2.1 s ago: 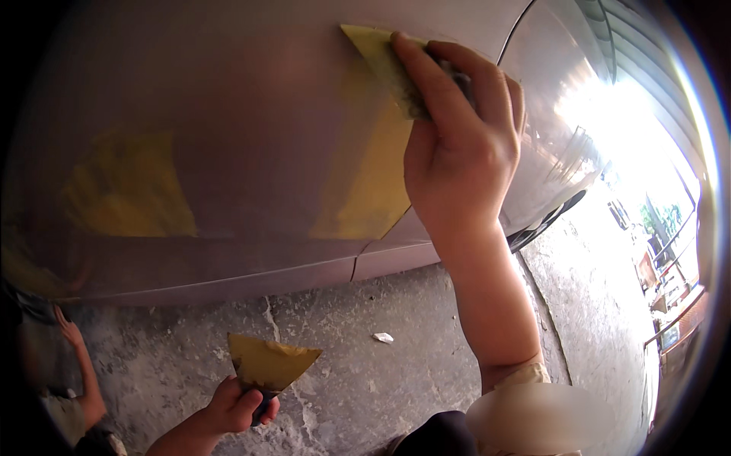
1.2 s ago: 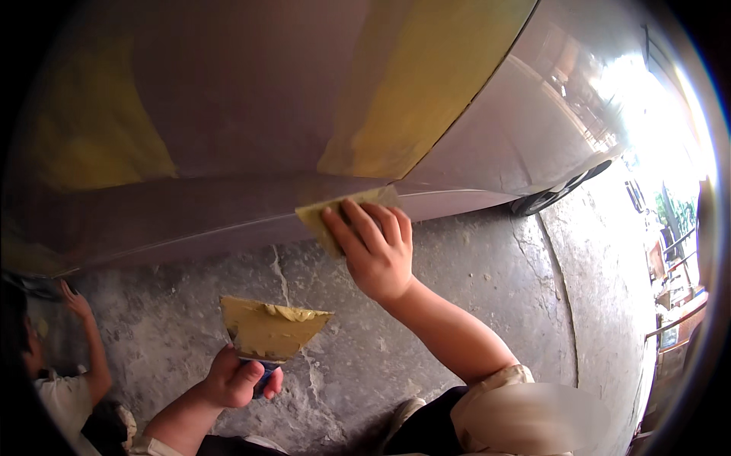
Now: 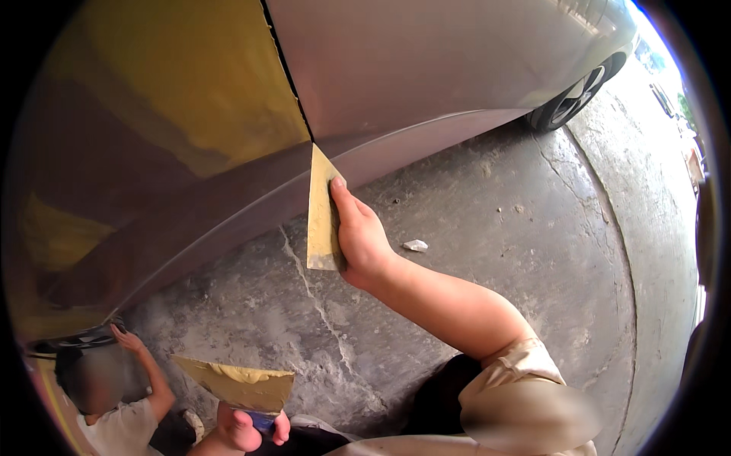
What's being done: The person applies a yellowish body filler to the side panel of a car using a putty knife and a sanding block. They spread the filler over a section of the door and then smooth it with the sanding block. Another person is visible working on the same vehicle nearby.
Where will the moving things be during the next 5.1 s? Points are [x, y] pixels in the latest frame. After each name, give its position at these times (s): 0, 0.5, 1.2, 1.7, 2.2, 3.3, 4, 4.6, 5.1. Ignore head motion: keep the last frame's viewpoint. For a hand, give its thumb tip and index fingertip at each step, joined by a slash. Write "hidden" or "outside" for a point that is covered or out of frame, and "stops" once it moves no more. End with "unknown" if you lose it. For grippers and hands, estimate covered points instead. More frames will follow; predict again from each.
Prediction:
flat rectangular filler spreader: [326, 214] [323, 209] [320, 206] [315, 201] [312, 196] [273, 301] [340, 197] [335, 194] [332, 186]
blue-handled putty knife: [246, 391] [274, 390] [280, 390] [282, 388] [285, 387] [227, 398] [241, 382] [245, 383] [250, 379]
left hand: [232, 417]/[278, 395] [258, 417]/[301, 415] [264, 418]/[301, 428] [265, 416]/[305, 417] [265, 412]/[306, 423] [209, 420]/[253, 396] [224, 410]/[269, 403] [227, 409]/[272, 408] [235, 408]/[273, 389]
right hand: [339, 181]/[310, 192] [337, 177]/[307, 187] [333, 171]/[301, 184] [331, 164]/[299, 177] [330, 156]/[296, 171] [309, 294]/[287, 287] [355, 156]/[332, 164] [350, 155]/[321, 163] [346, 144]/[315, 152]

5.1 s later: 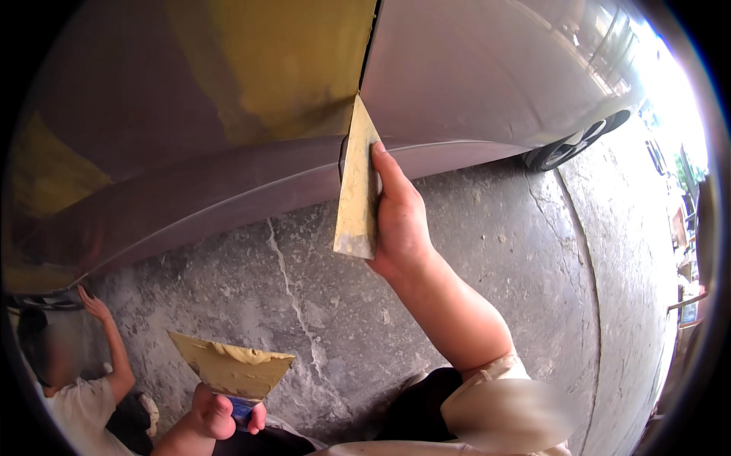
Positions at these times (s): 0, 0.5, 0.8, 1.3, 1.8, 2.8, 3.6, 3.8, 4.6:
flat rectangular filler spreader: [359, 185] [359, 183] [360, 178] [358, 178] [272, 327] [360, 161] [359, 147] [360, 146] [363, 134]
blue-handled putty knife: [236, 372] [238, 373] [243, 373] [252, 370] [225, 374] [229, 376] [232, 373] stops
left hand: [221, 403]/[258, 385] [216, 402]/[259, 398] [220, 401]/[262, 392] [230, 404]/[267, 388] [216, 404]/[257, 390] [205, 406]/[252, 385] [211, 405]/[255, 389] stops
right hand: [382, 148]/[348, 148] [382, 147]/[347, 145] [382, 143]/[347, 143] [390, 143]/[359, 142] [310, 337]/[280, 337] [403, 120]/[376, 112] [406, 103]/[379, 99] [404, 102]/[378, 94] [410, 92]/[382, 82]

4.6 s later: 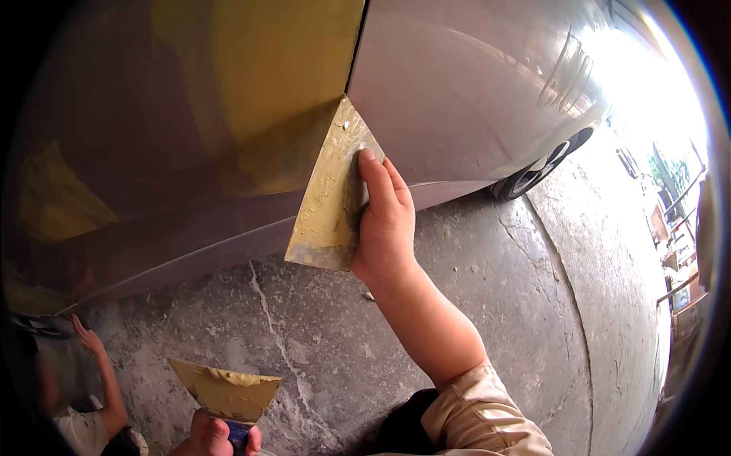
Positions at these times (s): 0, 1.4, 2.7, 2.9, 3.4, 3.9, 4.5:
flat rectangular filler spreader: [335, 190] [340, 161] [356, 115] [361, 127] [255, 338] [333, 308] [251, 291]
blue-handled putty knife: [231, 396] [238, 398] [245, 394] [237, 391] [213, 372] [232, 378] [230, 385]
left hand: [215, 424]/[251, 417] [219, 426]/[258, 441] [224, 422]/[261, 429] [216, 423]/[255, 412] [200, 409]/[234, 399] [213, 414]/[250, 414] [204, 413]/[244, 412]
right hand: [373, 154]/[350, 145] [387, 114]/[354, 108] [415, 67]/[382, 62] [413, 115]/[394, 93] [282, 356]/[248, 354] [314, 296]/[293, 286] [274, 302]/[262, 295]

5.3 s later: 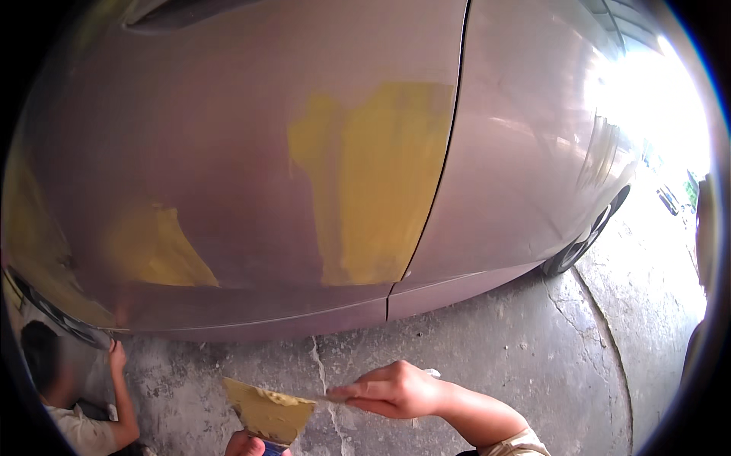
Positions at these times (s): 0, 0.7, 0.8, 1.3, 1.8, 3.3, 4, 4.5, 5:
flat rectangular filler spreader: [337, 398] [364, 385] [370, 362] [390, 364] outside hidden hidden hidden hidden
blue-handled putty knife: [271, 417] [311, 414] [323, 419] [328, 432] outside hidden hidden hidden hidden
left hand: [259, 439]/outside [290, 440]/[310, 454] [299, 444]/[319, 455] outside outside unknown
right hand: [361, 404]/[343, 387] [377, 389]/[360, 380] [390, 368]/[380, 358] [398, 357]/[384, 355] outside unknown

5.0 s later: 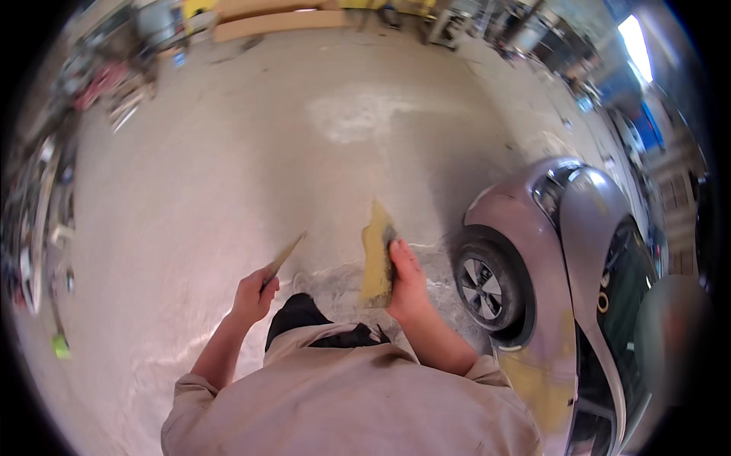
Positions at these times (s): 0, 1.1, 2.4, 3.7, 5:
flat rectangular filler spreader: [378, 256] [526, 39] [554, 61] [556, 46] [556, 40]
blue-handled putty knife: [281, 258] [502, 39] [544, 50] [543, 43] [542, 40]
left hand: [277, 278]/[280, 266] [493, 38]/[494, 47] [543, 52]/[544, 52] [542, 41]/[542, 44] [541, 40]/[541, 38]
right hand: [394, 244]/[381, 232] [531, 47]/[527, 34] [557, 62]/[554, 61] [557, 48]/[557, 46] [557, 41]/[555, 40]

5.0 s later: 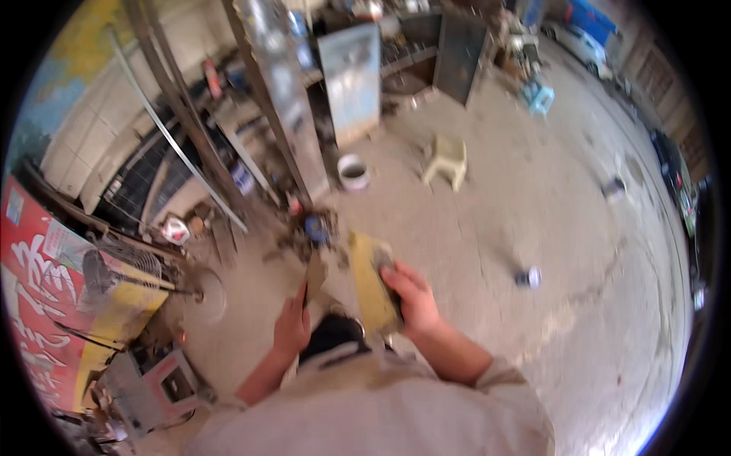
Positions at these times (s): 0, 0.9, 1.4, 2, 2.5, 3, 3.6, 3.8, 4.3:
flat rectangular filler spreader: [375, 282] outside outside outside [267, 16] [290, 50] [319, 119] [320, 134] [317, 120]
blue-handled putty knife: [313, 279] [241, 188] [259, 167] [277, 164] [281, 171] [281, 171] [320, 164] [323, 168] [317, 151]
left hand: [305, 311]/[302, 284] [255, 200]/[255, 201] [278, 172]/[278, 175] [295, 168]/[297, 171] [300, 177]/[299, 179] [298, 173]/[304, 176] [338, 171]/[347, 174] [343, 173]/[347, 172] [337, 180]/[315, 151]
right hand: [387, 272]/[372, 265] outside outside [285, 3]/outside [279, 24]/[271, 13] [294, 48]/[286, 48] [330, 108]/[318, 113] [330, 121]/[320, 127] [309, 117]/[301, 127]

